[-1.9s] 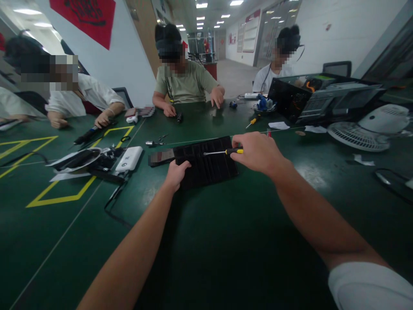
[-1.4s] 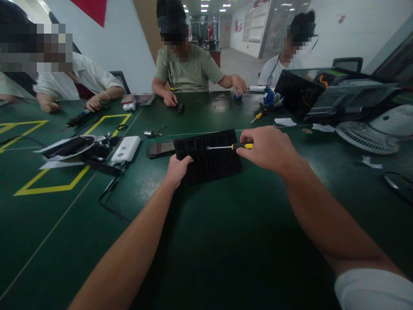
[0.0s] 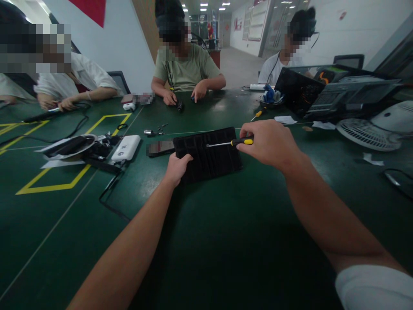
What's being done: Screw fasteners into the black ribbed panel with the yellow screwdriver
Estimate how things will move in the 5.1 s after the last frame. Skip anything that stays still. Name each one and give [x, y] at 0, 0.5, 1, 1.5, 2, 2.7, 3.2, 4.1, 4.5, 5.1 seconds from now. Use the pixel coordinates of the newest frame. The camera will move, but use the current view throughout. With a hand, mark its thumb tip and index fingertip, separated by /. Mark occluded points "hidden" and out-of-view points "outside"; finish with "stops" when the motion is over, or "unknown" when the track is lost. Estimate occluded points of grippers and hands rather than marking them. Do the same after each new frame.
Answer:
left hand: [193, 157]/[189, 155] [193, 157]/[189, 155] [193, 157]/[190, 155] [192, 158]/[189, 155] [192, 158]/[189, 155] [194, 153]/[181, 147] [193, 164]/[187, 148] [197, 155]/[190, 148] [197, 157]/[191, 150] [197, 157]/[191, 151]

